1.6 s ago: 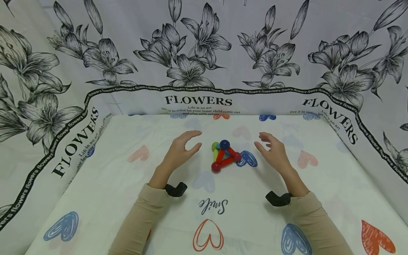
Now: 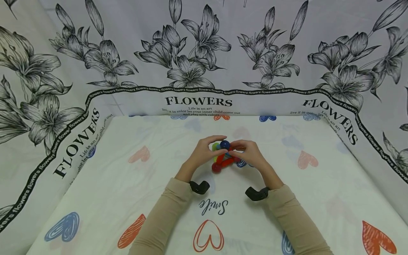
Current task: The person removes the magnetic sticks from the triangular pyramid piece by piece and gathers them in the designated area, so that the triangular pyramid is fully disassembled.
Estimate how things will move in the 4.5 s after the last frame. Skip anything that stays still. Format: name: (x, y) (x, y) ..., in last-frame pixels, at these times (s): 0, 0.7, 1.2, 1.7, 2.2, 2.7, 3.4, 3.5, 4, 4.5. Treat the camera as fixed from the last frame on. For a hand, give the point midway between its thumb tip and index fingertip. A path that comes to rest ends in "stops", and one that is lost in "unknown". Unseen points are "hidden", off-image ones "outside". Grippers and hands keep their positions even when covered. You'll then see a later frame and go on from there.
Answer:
dark blue magnetic ball: (225, 145) (225, 145) (225, 145) (222, 144) (218, 144) (213, 144) (206, 147) (205, 146) (202, 149) (201, 151)
light blue magnetic stick: (219, 147) (219, 147) (219, 147) hidden hidden hidden (213, 147) (213, 147) stops
red magnetic stick: (220, 159) (220, 159) (220, 159) (218, 158) (217, 157) (215, 157) (212, 158) stops
left hand: (223, 145) (225, 146) (225, 146) (221, 145) (218, 144) (212, 145) (204, 147) (204, 148) (201, 150) (199, 152)
right hand: (225, 149) (223, 149) (224, 149) (225, 149) (227, 148) (230, 148) (236, 149) (237, 149) (241, 150) (246, 152)

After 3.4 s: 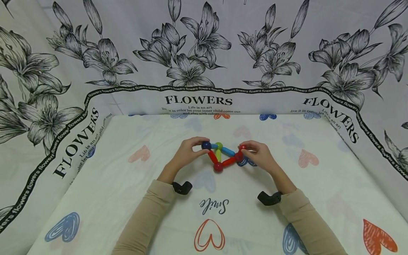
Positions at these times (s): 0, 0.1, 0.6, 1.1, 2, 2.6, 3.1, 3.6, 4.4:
dark blue magnetic ball: (206, 146) (205, 146) (202, 148) (201, 151) (199, 155) (199, 156) (199, 157) stops
light blue magnetic stick: (214, 146) (213, 147) (211, 147) (211, 148) (209, 151) (209, 151) (210, 152) stops
left hand: (205, 147) (204, 147) (201, 149) (199, 151) (197, 156) (197, 157) (198, 158) (199, 159) (201, 161)
right hand: (236, 148) (237, 148) (242, 149) (247, 151) (251, 155) (252, 160) (251, 159) (241, 156) (218, 163)

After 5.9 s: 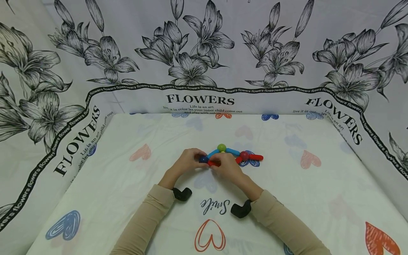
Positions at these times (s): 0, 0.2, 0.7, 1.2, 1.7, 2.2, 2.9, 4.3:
dark blue magnetic ball: (203, 159) (203, 160) (202, 160) (201, 160) (196, 151) (200, 146) (209, 137) (215, 134)
left hand: (203, 162) (203, 162) (202, 162) (201, 163) (196, 153) (200, 146) (208, 137) (213, 134)
right hand: (204, 165) (204, 165) (204, 165) (204, 165) (204, 166) (205, 166) (209, 165) (220, 162)

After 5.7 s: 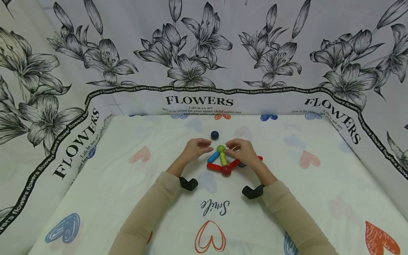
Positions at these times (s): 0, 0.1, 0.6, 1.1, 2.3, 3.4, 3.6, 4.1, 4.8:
light blue magnetic stick: (214, 157) (214, 157) (214, 156) (215, 155) (205, 150) (190, 142) stops
left hand: (208, 146) (209, 148) (213, 154) (213, 157) (205, 151) (187, 142) (186, 141) stops
right hand: (221, 148) (221, 148) (218, 148) (216, 149) (216, 149) (220, 149) (221, 148) (222, 151) (222, 161)

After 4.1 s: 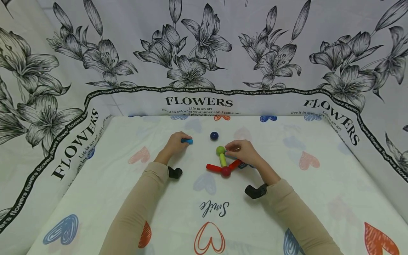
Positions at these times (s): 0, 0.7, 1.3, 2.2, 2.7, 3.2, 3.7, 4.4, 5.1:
red magnetic stick: (214, 169) (214, 169) (214, 169) (214, 169) (214, 168) (214, 168) (215, 168) (205, 164) (197, 156)
left hand: (185, 141) (185, 140) (189, 145) (213, 167) (216, 170) (216, 171) (215, 172) (207, 167) (197, 158)
right hand: (221, 152) (222, 162) (220, 169) (221, 173) stops

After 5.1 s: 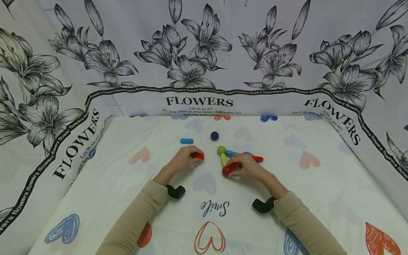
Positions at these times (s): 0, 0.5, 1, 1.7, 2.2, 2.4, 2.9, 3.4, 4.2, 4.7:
magnetic stick-and-ball structure: (229, 161) (229, 161) (229, 161) (229, 160) (230, 163) (230, 164) (232, 168) stops
red magnetic stick: (197, 156) (192, 152) (188, 149) stops
left hand: (197, 158) (192, 153) (189, 150) (185, 148) (185, 147) (184, 146) (192, 151) (204, 160) (213, 163) (216, 163)

